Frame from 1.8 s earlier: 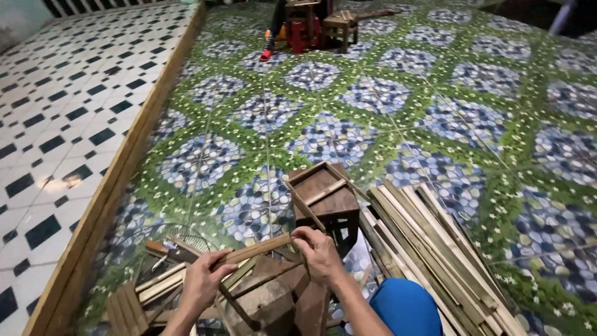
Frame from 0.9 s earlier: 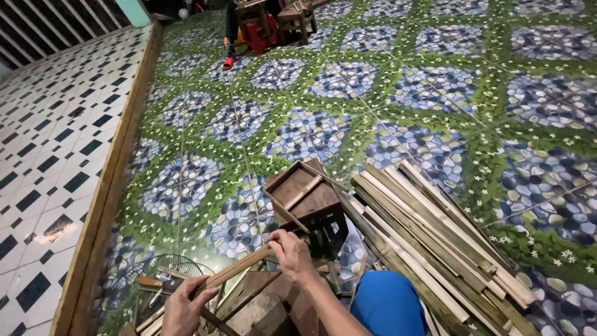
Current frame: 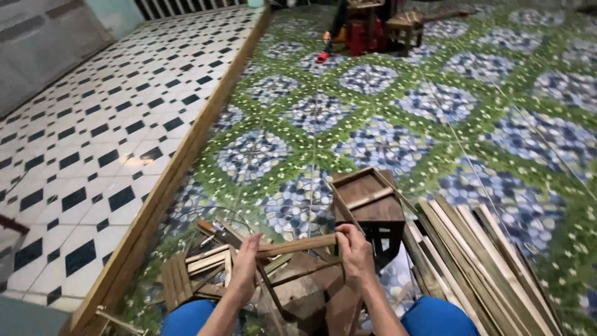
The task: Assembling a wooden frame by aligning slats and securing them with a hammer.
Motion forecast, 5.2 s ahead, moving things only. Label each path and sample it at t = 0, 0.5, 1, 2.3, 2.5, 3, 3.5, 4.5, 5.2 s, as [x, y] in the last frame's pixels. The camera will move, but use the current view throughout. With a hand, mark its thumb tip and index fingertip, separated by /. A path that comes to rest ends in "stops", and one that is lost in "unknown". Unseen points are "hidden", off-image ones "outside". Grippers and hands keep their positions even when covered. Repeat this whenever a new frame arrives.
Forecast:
wooden slat frame: [300, 273] [304, 274] [305, 278] [292, 281] [291, 279] [294, 279] [296, 281] [289, 282] [287, 279]
narrow wooden side slat: [341, 271] [341, 263] [343, 270] [336, 280] stops
left hand: [254, 235]/[263, 233] [265, 242]/[280, 249] [265, 242]/[279, 248] [235, 246]/[269, 248] [239, 251]/[261, 241] [260, 266]/[253, 243] [259, 270]/[261, 244] [311, 257]/[316, 247] [309, 253]/[317, 238]
right hand: [339, 233]/[337, 231] [342, 234]/[339, 230] [341, 236]/[337, 233] [333, 244]/[329, 247] [333, 243]/[329, 247] [334, 243]/[330, 245] [337, 245]/[332, 243] [336, 256]/[329, 249] [331, 258]/[330, 244]

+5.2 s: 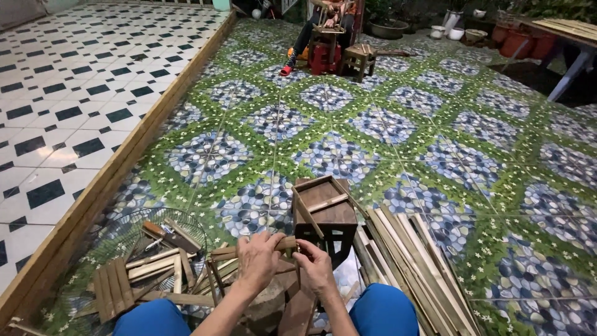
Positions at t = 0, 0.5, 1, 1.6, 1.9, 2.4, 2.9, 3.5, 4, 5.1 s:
wooden slat frame: [252, 274] [252, 273] [253, 273] [256, 274] [249, 280] [263, 294] stops
narrow wooden side slat: [298, 273] [298, 271] [300, 273] [301, 269] [293, 274] [298, 275] [300, 279] [289, 275] [294, 286] [288, 279]
left hand: [274, 249]/[283, 234] [272, 249]/[283, 235] [282, 253]/[289, 236] [259, 251]/[276, 238] [221, 254]/[234, 249] [246, 286]/[246, 282] [254, 289]/[241, 283] [234, 317]/[220, 307] [238, 306]/[238, 306] [234, 285]/[221, 279]
right hand: [295, 253]/[295, 241] [297, 254]/[293, 244] [296, 255]/[293, 243] [294, 272]/[291, 265] [289, 267]/[298, 278] [298, 279]/[305, 292] [302, 285]/[303, 292] [291, 284]/[279, 267] [217, 282]/[216, 283] [269, 269]/[274, 255]

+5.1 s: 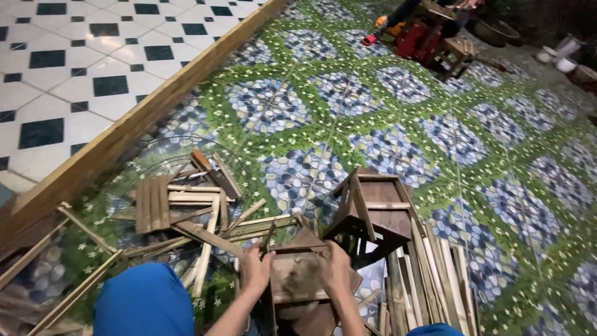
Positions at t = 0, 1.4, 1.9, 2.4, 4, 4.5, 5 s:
wooden slat frame: [297, 275] [287, 280] [284, 279] stops
narrow wooden side slat: [334, 271] [337, 283] [338, 281] [358, 288] hidden [322, 277] [347, 290]
left hand: [272, 251]/[260, 238] [326, 299]/[324, 284] [329, 299]/[327, 290] [328, 300]/[327, 290] unknown
right hand: [319, 254]/[325, 241] [339, 298]/[333, 296] [336, 299]/[336, 308] [353, 293]/[350, 291] outside unknown

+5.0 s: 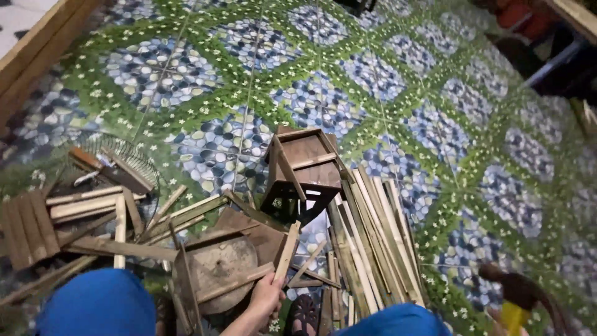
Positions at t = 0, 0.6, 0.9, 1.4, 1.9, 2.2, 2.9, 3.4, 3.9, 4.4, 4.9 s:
narrow wooden side slat: [285, 259] [279, 257] [280, 254] [285, 259] [282, 258] [282, 257] [293, 239] [287, 247] [283, 243] [283, 284] [283, 258]
yellow-handled claw hammer: [515, 308] [312, 260] [309, 258] [303, 265] [299, 270] [297, 269] [352, 263] [322, 264] [305, 274] [308, 310] [309, 309]
left hand: [283, 279]/[288, 286] [273, 279]/[278, 292] [276, 286]/[280, 297] [273, 284]/[280, 294] [273, 279]/[279, 297] [271, 279]/[276, 293] [285, 263]/[290, 273] [270, 257]/[282, 280] [268, 260]/[266, 279] [245, 305]/[246, 307] [278, 292]/[275, 294]
right hand: [488, 316]/[492, 296] [311, 278]/[313, 276] [307, 278]/[307, 271] [303, 278]/[305, 278] [302, 281]/[304, 280] [301, 281]/[303, 280] [346, 275]/[347, 283] [318, 276]/[311, 266] [300, 294]/[305, 271] outside/[308, 315] [311, 329]/[307, 315]

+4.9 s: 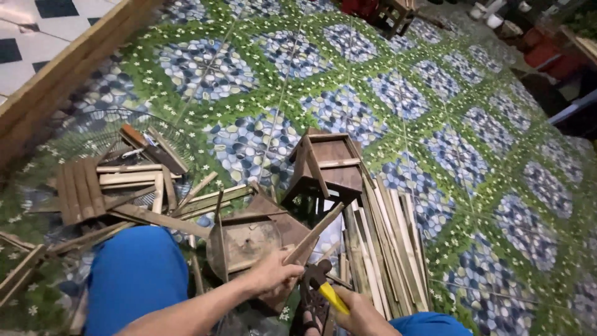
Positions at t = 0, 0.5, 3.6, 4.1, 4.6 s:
narrow wooden side slat: [308, 241] [286, 221] hidden [318, 224] [305, 247]
yellow-handled claw hammer: [326, 290] [326, 276] hidden hidden [378, 244]
left hand: [301, 269]/[298, 271] [279, 251]/[280, 252] unknown
right hand: [327, 307]/[323, 296] [317, 288]/[321, 297] unknown

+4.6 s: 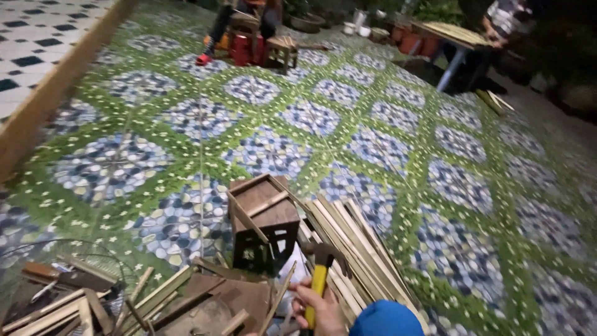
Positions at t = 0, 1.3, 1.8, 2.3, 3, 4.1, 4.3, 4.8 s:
narrow wooden side slat: [277, 301] [263, 291] [260, 303] [237, 323] [229, 332] [233, 325] [233, 322] [232, 318]
yellow-handled claw hammer: [320, 275] [305, 284] [319, 268] [298, 259] [294, 258] [325, 245] [307, 254] [299, 266]
left hand: [330, 243]/[344, 253] [253, 321]/outside [243, 314]/[261, 318] [223, 319]/outside [219, 326]/outside outside [216, 331]/outside [221, 330]/outside
right hand: [298, 287]/[303, 283] [305, 287]/[301, 294] [308, 277]/[309, 276] [295, 276]/[298, 250] [292, 277]/[291, 249] [328, 263]/[326, 239] [308, 270]/[310, 249] [293, 280]/[295, 271]

